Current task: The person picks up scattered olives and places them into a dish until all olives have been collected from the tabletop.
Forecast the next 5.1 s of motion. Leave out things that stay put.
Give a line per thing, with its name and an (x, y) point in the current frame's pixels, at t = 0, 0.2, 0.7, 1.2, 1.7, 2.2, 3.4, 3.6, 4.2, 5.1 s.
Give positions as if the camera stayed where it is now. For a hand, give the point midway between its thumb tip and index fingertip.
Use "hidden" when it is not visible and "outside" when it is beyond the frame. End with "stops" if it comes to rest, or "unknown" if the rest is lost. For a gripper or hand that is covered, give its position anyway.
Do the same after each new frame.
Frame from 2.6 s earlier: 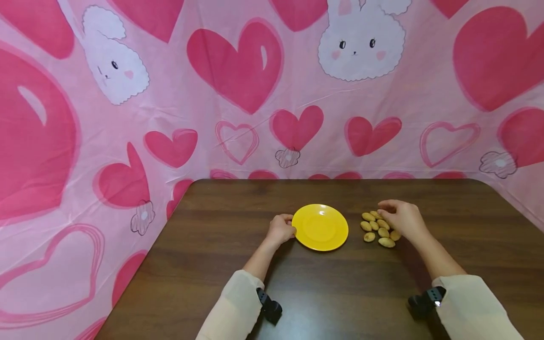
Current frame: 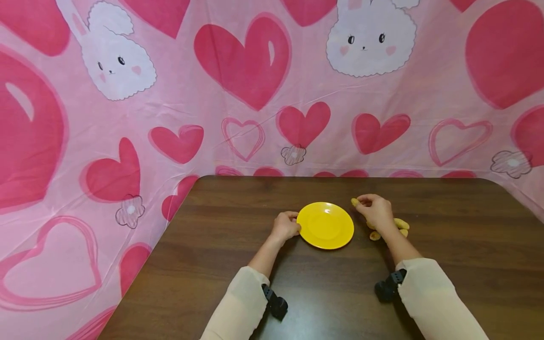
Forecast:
yellow-green olive: (355, 202) (349, 202) (333, 204) (324, 210) stops
right hand: (361, 204) (353, 204) (337, 207) (326, 211) (324, 212) (331, 210) (368, 208) (373, 208) (377, 213) (376, 215)

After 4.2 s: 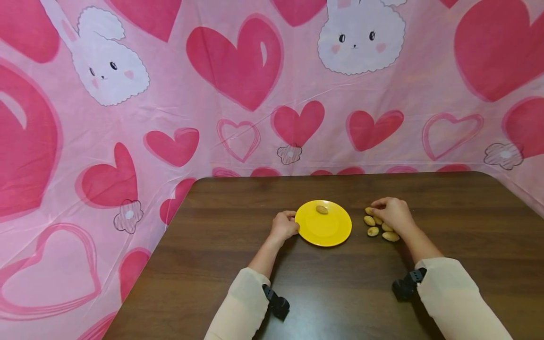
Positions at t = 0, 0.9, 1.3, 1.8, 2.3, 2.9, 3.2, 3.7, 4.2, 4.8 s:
yellow-green olive: (370, 211) (369, 211) (367, 208) (362, 206) (351, 205) (338, 208) (328, 209) (317, 210) (312, 215) (313, 216)
right hand: (373, 209) (373, 211) (372, 209) (367, 207) (355, 207) (341, 209) (332, 209) (319, 211) (313, 216) (313, 217)

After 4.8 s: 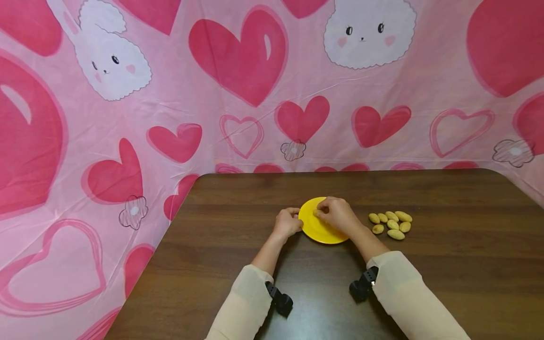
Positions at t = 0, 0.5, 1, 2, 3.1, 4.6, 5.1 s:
right hand: (317, 214) (322, 211) (332, 209) (356, 207) (391, 209) (407, 217) (408, 211)

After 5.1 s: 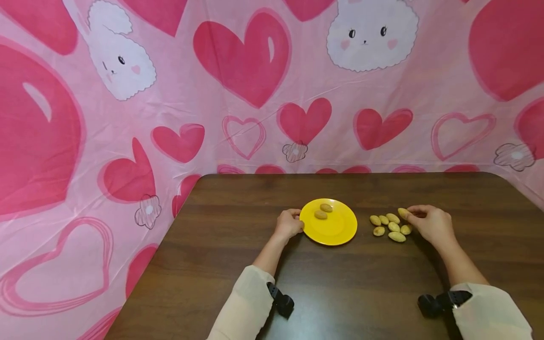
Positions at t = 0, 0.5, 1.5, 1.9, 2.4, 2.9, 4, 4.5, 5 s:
yellow-green olive: (404, 213) (398, 210) (374, 208) (365, 206) (353, 208) (344, 211) (334, 211) stops
right hand: (410, 213) (405, 210) (378, 208) (368, 206) (357, 208) (347, 210) (336, 212) stops

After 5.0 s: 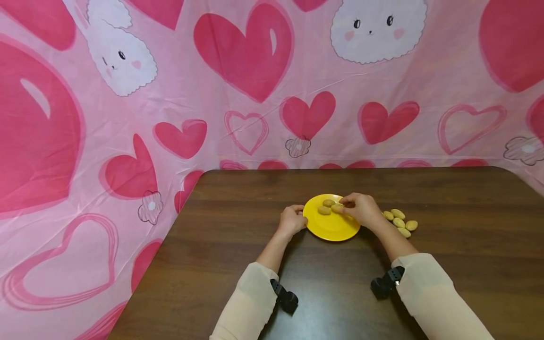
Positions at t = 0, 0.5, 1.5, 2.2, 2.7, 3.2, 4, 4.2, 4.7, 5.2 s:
yellow-green olive: (398, 214) (398, 214) (398, 214) (398, 214) (398, 214) (396, 212) (395, 208) (391, 207) (379, 205) (367, 204)
right hand: (341, 208) (349, 208) (370, 206) (389, 205) (397, 208) (400, 213) (398, 207) (394, 206) (383, 204) (370, 203)

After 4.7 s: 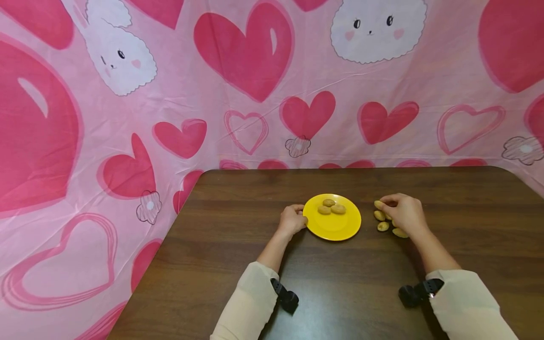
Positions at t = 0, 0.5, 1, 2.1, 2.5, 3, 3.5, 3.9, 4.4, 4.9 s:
yellow-green olive: (379, 205) (367, 204) (355, 203) (339, 202) stops
right hand: (383, 204) (369, 202) (357, 202) (341, 201) (340, 203) (340, 204) (345, 204) (354, 205) (365, 204) (376, 205)

